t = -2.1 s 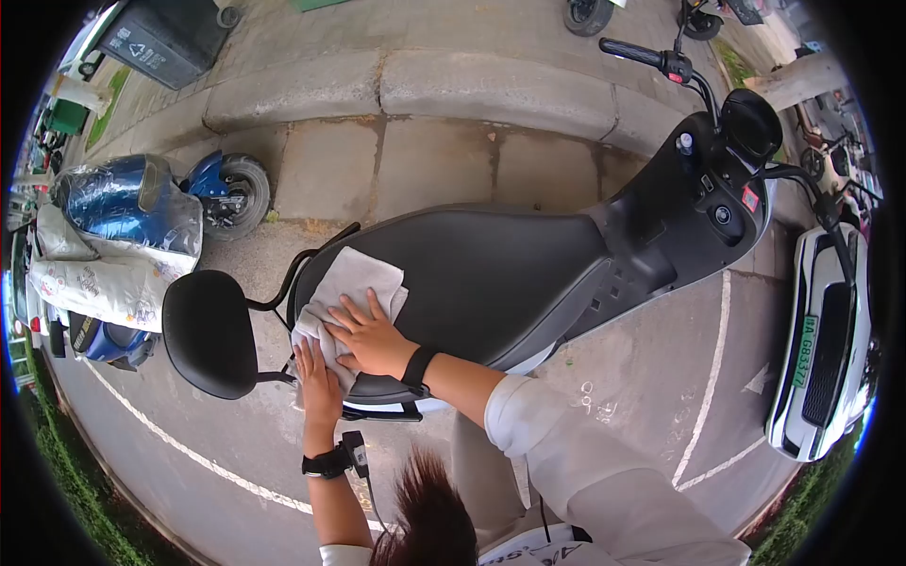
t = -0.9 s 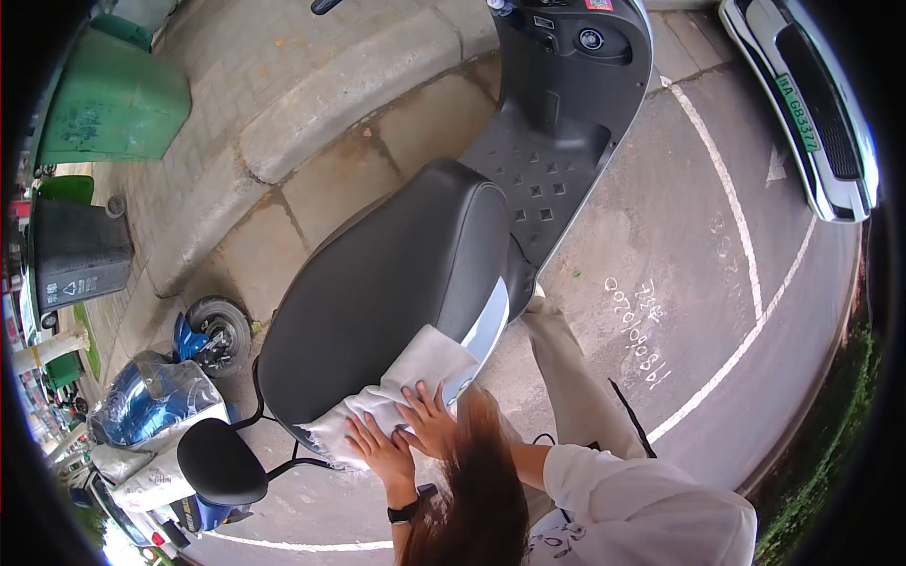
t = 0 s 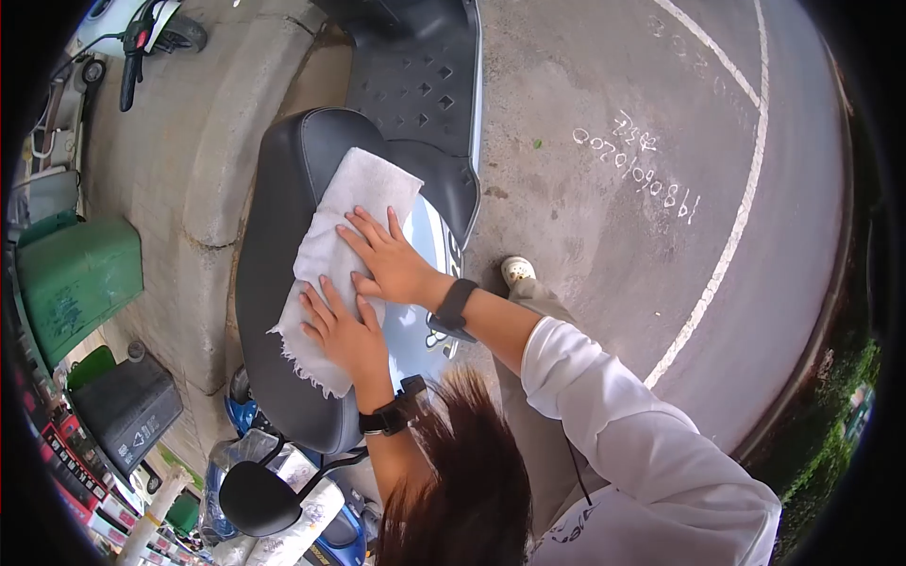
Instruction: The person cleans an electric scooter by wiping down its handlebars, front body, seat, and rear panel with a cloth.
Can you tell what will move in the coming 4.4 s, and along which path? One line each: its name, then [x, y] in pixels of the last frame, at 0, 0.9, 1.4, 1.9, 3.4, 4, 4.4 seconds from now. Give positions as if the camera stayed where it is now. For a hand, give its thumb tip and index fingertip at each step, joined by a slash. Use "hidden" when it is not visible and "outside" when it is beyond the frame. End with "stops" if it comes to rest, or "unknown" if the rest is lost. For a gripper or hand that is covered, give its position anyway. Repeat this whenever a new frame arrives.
light gray cleaning cloth: [340, 262] [407, 252] [407, 284] [407, 249] [411, 263] [444, 352] [430, 283]
left hand: [356, 296]/[322, 277] [417, 323]/[391, 298] [418, 313]/[390, 289] [420, 301]/[395, 273] [421, 311]/[395, 288] [427, 367]/[411, 348] [445, 330]/[431, 311]
right hand: [356, 276]/[343, 224] [403, 276]/[399, 233] [398, 347]/[384, 305] [385, 249]/[396, 198] [399, 260]/[397, 222] [425, 363]/[431, 340] [419, 278]/[432, 241]

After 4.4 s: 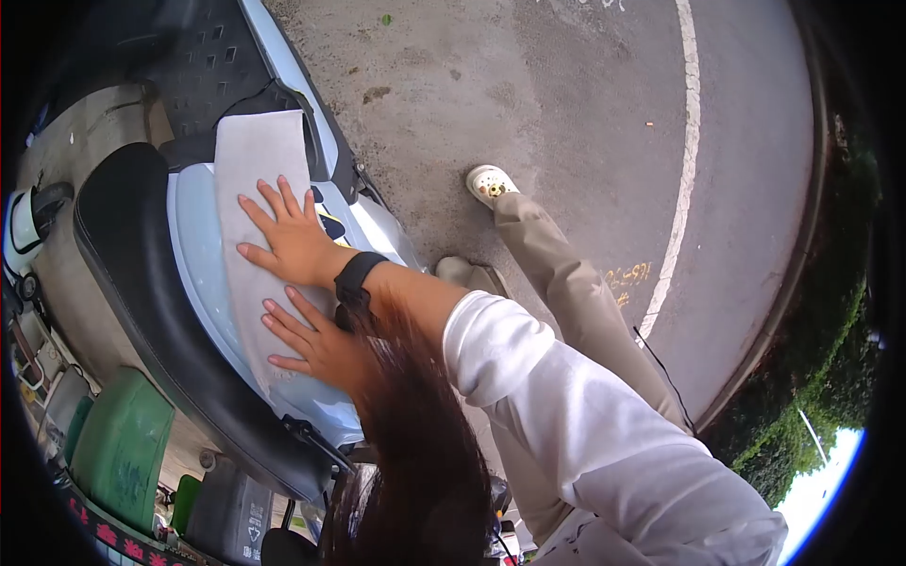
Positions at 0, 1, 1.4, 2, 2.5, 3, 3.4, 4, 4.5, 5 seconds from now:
light gray cleaning cloth: [262, 255] [333, 345] [319, 375] [383, 407] [350, 424] [339, 417] [367, 416] [350, 417] [347, 424] [349, 426]
left hand: [330, 297]/[283, 289] [388, 411]/[351, 410] [397, 417]/[349, 422] [402, 409]/[382, 416] [357, 423]/[346, 419] [345, 443]/[324, 439] [380, 408]/[369, 402] [356, 414]/[343, 410] [350, 426]/[339, 416] [339, 427]/[333, 414]
right hand: [242, 261]/[239, 205] [324, 401]/[287, 362] [340, 384]/[285, 369] [411, 404]/[372, 406] [366, 426]/[343, 429] [361, 414]/[324, 418] [381, 427]/[362, 426] [349, 426]/[334, 424] [360, 429]/[340, 429] [374, 433]/[348, 433]

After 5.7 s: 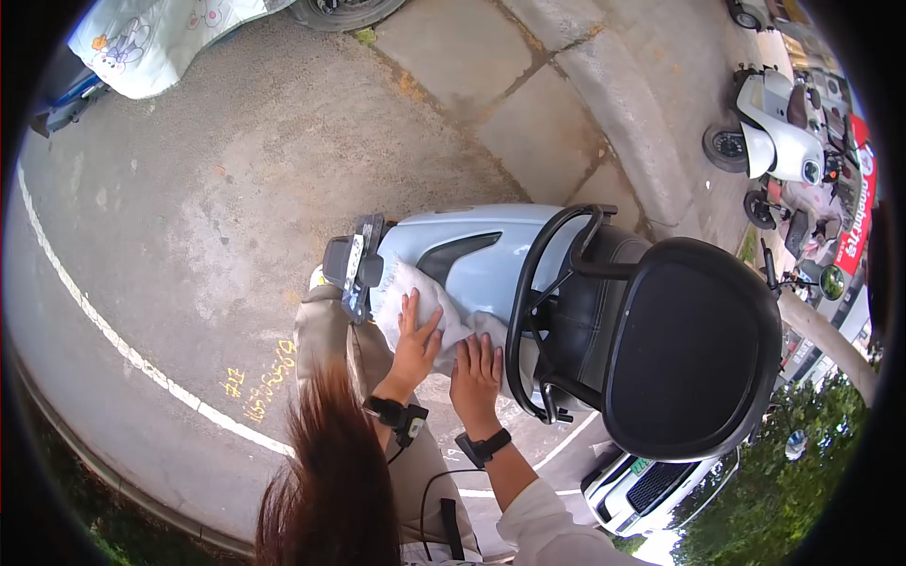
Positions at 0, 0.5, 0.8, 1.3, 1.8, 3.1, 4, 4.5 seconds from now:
light gray cleaning cloth: [449, 325] [449, 335] [444, 309] [439, 268] [437, 322] [422, 297] [345, 226] [371, 240]
left hand: [438, 334]/[442, 311] [456, 366]/[450, 334] [466, 340]/[466, 305] [427, 267]/[426, 240] [432, 352]/[423, 321] [418, 312]/[398, 275] [324, 253]/[312, 226] [355, 284]/[364, 269]
right hand: [457, 364]/[462, 340] [466, 378]/[471, 361] [472, 360]/[481, 339] [440, 282]/[442, 255] [448, 344]/[448, 320] [433, 323]/[436, 296] [350, 226]/[337, 216] [367, 255]/[362, 250]

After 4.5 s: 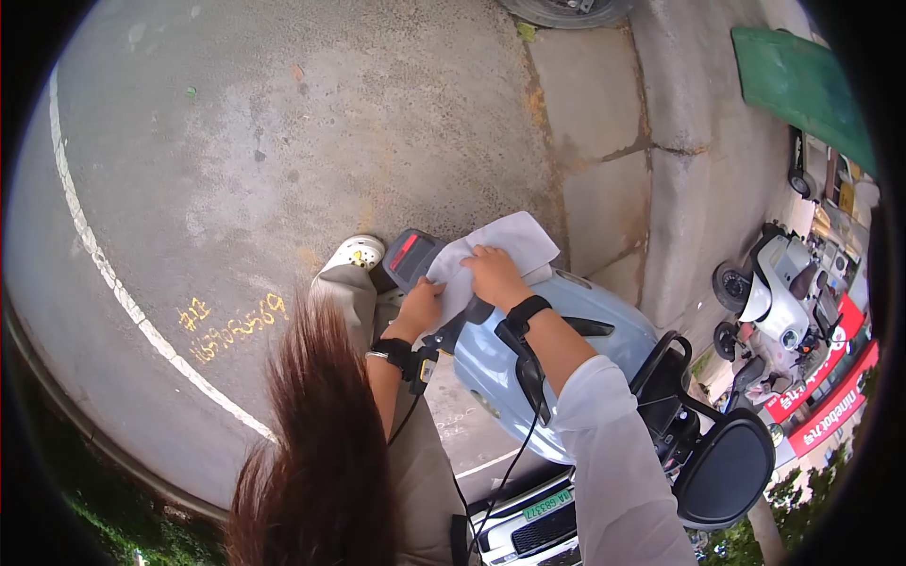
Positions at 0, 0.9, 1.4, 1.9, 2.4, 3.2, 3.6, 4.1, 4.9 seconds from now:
light gray cleaning cloth: [474, 262] [458, 333] [483, 387] [536, 375] [589, 349] [517, 441] [608, 424] [573, 443] [611, 450]
left hand: [433, 297]/[446, 284] [421, 341]/[436, 318] [429, 394]/[442, 380] [520, 401]/[543, 376] [577, 360]/[597, 341] [505, 430]/[517, 422] [584, 428]/[602, 407] [574, 438]/[582, 428] [599, 444]/[619, 426]
right hand: [470, 278]/[462, 268] [462, 342]/[456, 318] [488, 404]/[479, 384] [527, 416]/[548, 398] [575, 381]/[601, 367] [510, 470]/[518, 451] [577, 464]/[607, 451] [545, 466]/[567, 454] [580, 483]/[603, 476]

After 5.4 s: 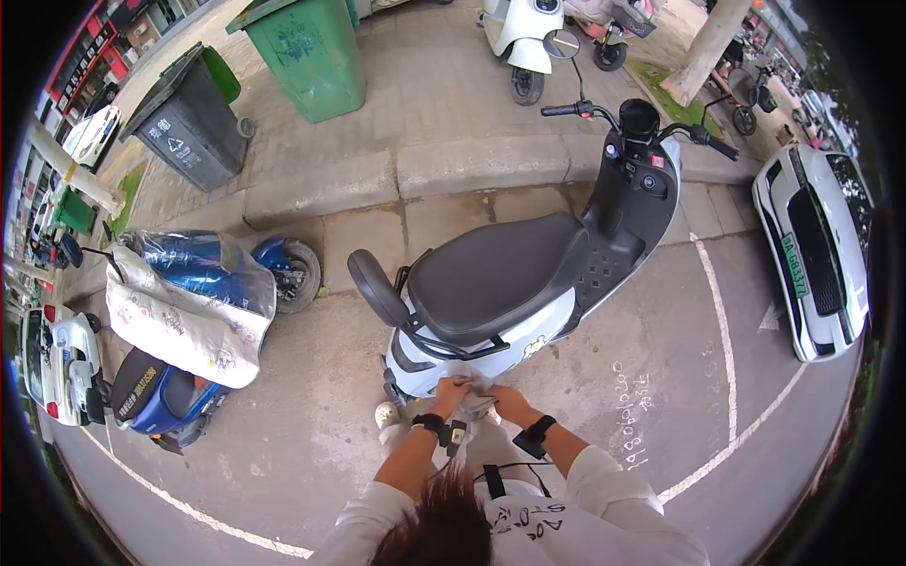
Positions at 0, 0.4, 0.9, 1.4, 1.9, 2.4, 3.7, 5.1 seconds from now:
light gray cleaning cloth: [470, 388] [363, 357] [345, 253] [387, 280] [378, 279] [394, 293] [380, 264] [408, 297]
left hand: [469, 387]/[470, 378] [356, 357]/[360, 344] [349, 271]/[354, 246] [375, 288]/[391, 259] [354, 275]/[380, 260] [371, 296]/[393, 288] [362, 279]/[380, 266] [389, 288]/[410, 283]
right hand: [496, 402]/[480, 395] [389, 402]/[377, 379] [366, 326]/[363, 315] [378, 329]/[383, 318] [348, 298]/[354, 285] [368, 312]/[385, 296] [361, 293]/[371, 265] [410, 320]/[420, 320]

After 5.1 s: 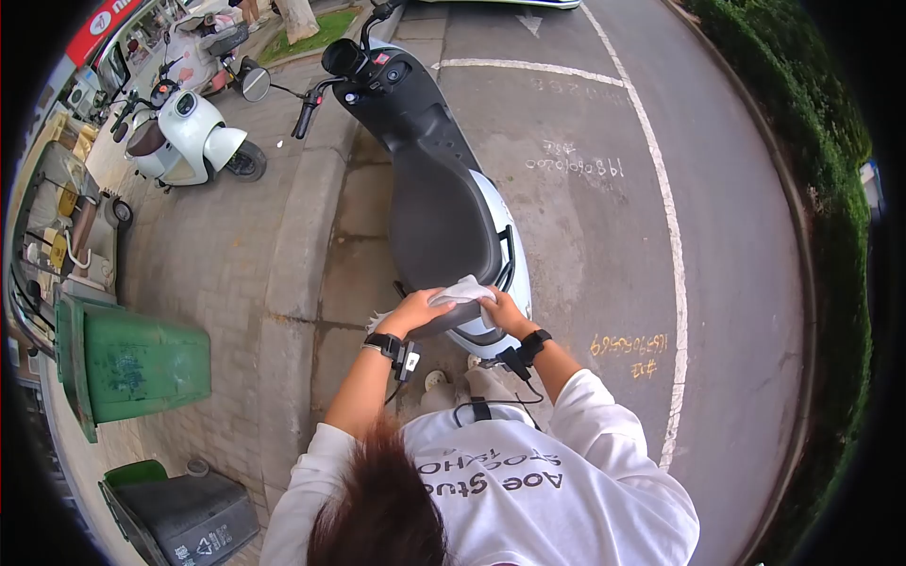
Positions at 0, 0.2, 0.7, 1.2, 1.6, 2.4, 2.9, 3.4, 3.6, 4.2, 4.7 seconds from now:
light gray cleaning cloth: [456, 293] [445, 290] [406, 306] [428, 297] [425, 315] [409, 329] [424, 321] [416, 315] [406, 323] [451, 367] [437, 335]
left hand: [450, 302]/[444, 287] [434, 292]/[435, 309] [398, 300]/[410, 307] [413, 305]/[425, 312] [402, 322]/[412, 316] [392, 321]/[408, 309] [404, 324]/[423, 315] [396, 326]/[404, 315] [381, 334]/[387, 315] [440, 370]/[444, 367] [410, 334]/[422, 327]
right hand: [477, 298]/[476, 291] [462, 289]/[464, 286] [416, 304]/[436, 303] [461, 287]/[455, 290] [439, 332]/[437, 318] [405, 341]/[407, 326] [443, 338]/[430, 317] [425, 350]/[406, 327] [424, 345]/[412, 325] [488, 366]/[495, 360] [460, 321]/[458, 317]

